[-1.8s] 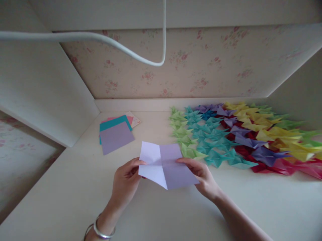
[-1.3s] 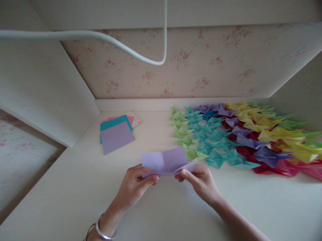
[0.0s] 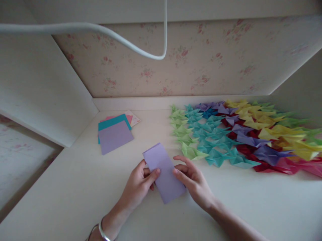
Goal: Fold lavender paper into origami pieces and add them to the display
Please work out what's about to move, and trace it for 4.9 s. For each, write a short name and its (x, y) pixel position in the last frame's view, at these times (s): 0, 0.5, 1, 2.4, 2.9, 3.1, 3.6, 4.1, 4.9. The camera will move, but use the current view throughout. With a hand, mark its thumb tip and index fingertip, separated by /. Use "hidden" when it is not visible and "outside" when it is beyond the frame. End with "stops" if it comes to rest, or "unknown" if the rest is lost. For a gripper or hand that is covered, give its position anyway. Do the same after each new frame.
creased lavender origami paper: (165, 173) (162, 178) (166, 175) (158, 175) (156, 175) (156, 173) (165, 190) (174, 187) (175, 184)
left hand: (161, 168)/(158, 165) (153, 165)/(148, 151) (161, 172)/(163, 165) (145, 161)/(143, 178) (143, 160)/(143, 176) (151, 162)/(151, 174) (166, 173)/(164, 186) (169, 180)/(165, 195) (160, 174)/(155, 190)
right hand: (174, 170)/(172, 161) (170, 178)/(165, 167) (172, 170)/(168, 166) (169, 172)/(165, 178) (164, 183)/(161, 179) (165, 178)/(167, 189) (168, 173)/(166, 177) (177, 162)/(176, 164) (181, 160)/(179, 160)

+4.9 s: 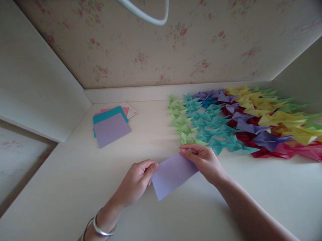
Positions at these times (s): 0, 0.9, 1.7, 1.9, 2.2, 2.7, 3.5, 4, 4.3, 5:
creased lavender origami paper: (174, 173) (170, 174) (156, 152) (156, 152) (155, 151) (157, 148) (158, 149) (159, 151) (157, 156) (161, 159)
left hand: (159, 164)/(154, 180) (163, 166)/(163, 176) (157, 161)/(156, 158) (164, 169)/(164, 167) (161, 167)/(164, 166) (156, 161)/(156, 159) (157, 158)/(141, 144) (161, 161)/(160, 162) (164, 163)/(166, 168) (164, 165)/(165, 175)
right hand: (180, 150)/(178, 150) (184, 146)/(181, 144) (174, 168)/(170, 170) (176, 164)/(173, 164) (174, 162)/(172, 165) (173, 162)/(172, 170) (172, 159)/(171, 167) (173, 158)/(178, 170) (172, 159)/(179, 165) (163, 169)/(167, 159)

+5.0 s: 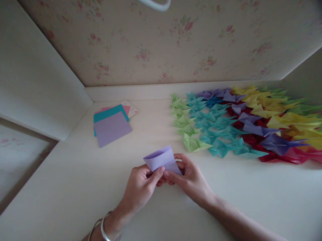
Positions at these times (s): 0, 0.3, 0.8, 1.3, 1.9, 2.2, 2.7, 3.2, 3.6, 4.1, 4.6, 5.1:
creased lavender origami paper: (163, 161) (154, 151) (154, 147) (161, 155) (162, 159) (162, 154) (165, 155) (166, 155) (166, 158) (163, 162) (168, 166) (168, 165)
left hand: (165, 167)/(167, 178) (157, 159)/(157, 167) (152, 155)/(151, 159) (145, 156)/(150, 152) (154, 158)/(153, 151) (157, 159)/(157, 153) (160, 164)/(160, 161) (160, 164)/(157, 151) (164, 166)/(164, 164) (164, 168)/(164, 175) (165, 170)/(165, 180) (164, 169)/(163, 180)
right hand: (164, 172)/(169, 161) (167, 166)/(171, 160) (171, 164)/(171, 158) (171, 181)/(171, 161) (170, 176)/(166, 174) (171, 172)/(167, 172) (174, 161)/(174, 171) (173, 160)/(173, 168) (174, 161)/(176, 156) (171, 164)/(171, 158) (163, 177)/(165, 163) (164, 175)/(164, 165)

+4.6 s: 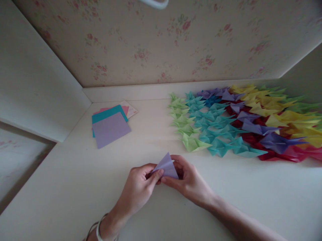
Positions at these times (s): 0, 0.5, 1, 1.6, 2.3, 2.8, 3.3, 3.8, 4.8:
creased lavender origami paper: (167, 167) (167, 166) (157, 156) (174, 183) (172, 182) (167, 163) (167, 172) (170, 171) (179, 176)
left hand: (164, 171)/(164, 181) (164, 169)/(163, 181) (155, 159)/(156, 161) (165, 171)/(167, 177) (165, 171)/(167, 180) (164, 172)/(162, 167) (172, 181)/(168, 170) (164, 173)/(163, 168) (163, 170)/(164, 176)
right hand: (162, 178)/(164, 163) (164, 176)/(163, 165) (168, 166)/(169, 162) (168, 170)/(164, 162) (188, 144)/(180, 149) (170, 164)/(170, 176) (167, 173)/(163, 160) (175, 165)/(172, 152) (175, 175)/(172, 151)

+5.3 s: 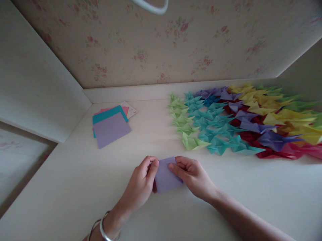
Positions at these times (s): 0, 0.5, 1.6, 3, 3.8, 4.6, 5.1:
left hand: (159, 161)/(160, 167) (164, 165)/(164, 171) (154, 165)/(158, 160) (163, 180)/(162, 165) (163, 178)/(165, 166) (169, 178)/(171, 178) (167, 171)/(170, 184)
right hand: (168, 164)/(174, 175) (173, 157)/(176, 171) (179, 173)/(171, 162) (174, 168)/(168, 171) (169, 187)/(166, 171) (172, 175)/(167, 178) (171, 168)/(170, 176)

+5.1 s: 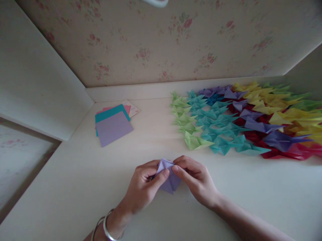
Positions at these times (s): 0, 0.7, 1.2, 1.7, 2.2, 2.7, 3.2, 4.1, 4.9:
creased lavender origami paper: (169, 176) (170, 167) (170, 171) (170, 173) (168, 175) (168, 179) (167, 181) (172, 188) (172, 183)
left hand: (169, 171)/(172, 183) (170, 171)/(177, 172) (167, 169)/(170, 176) (164, 166)/(165, 155) (164, 165)/(165, 160) (165, 167)/(163, 167) (161, 163)/(160, 169) (166, 168)/(165, 175) (165, 164)/(163, 171)
right hand: (174, 167)/(172, 176) (178, 162)/(176, 167) (176, 163)/(175, 168) (173, 166)/(175, 169) (172, 167)/(174, 162) (170, 170)/(171, 164) (173, 164)/(169, 168) (166, 173)/(165, 171) (163, 181)/(163, 166)

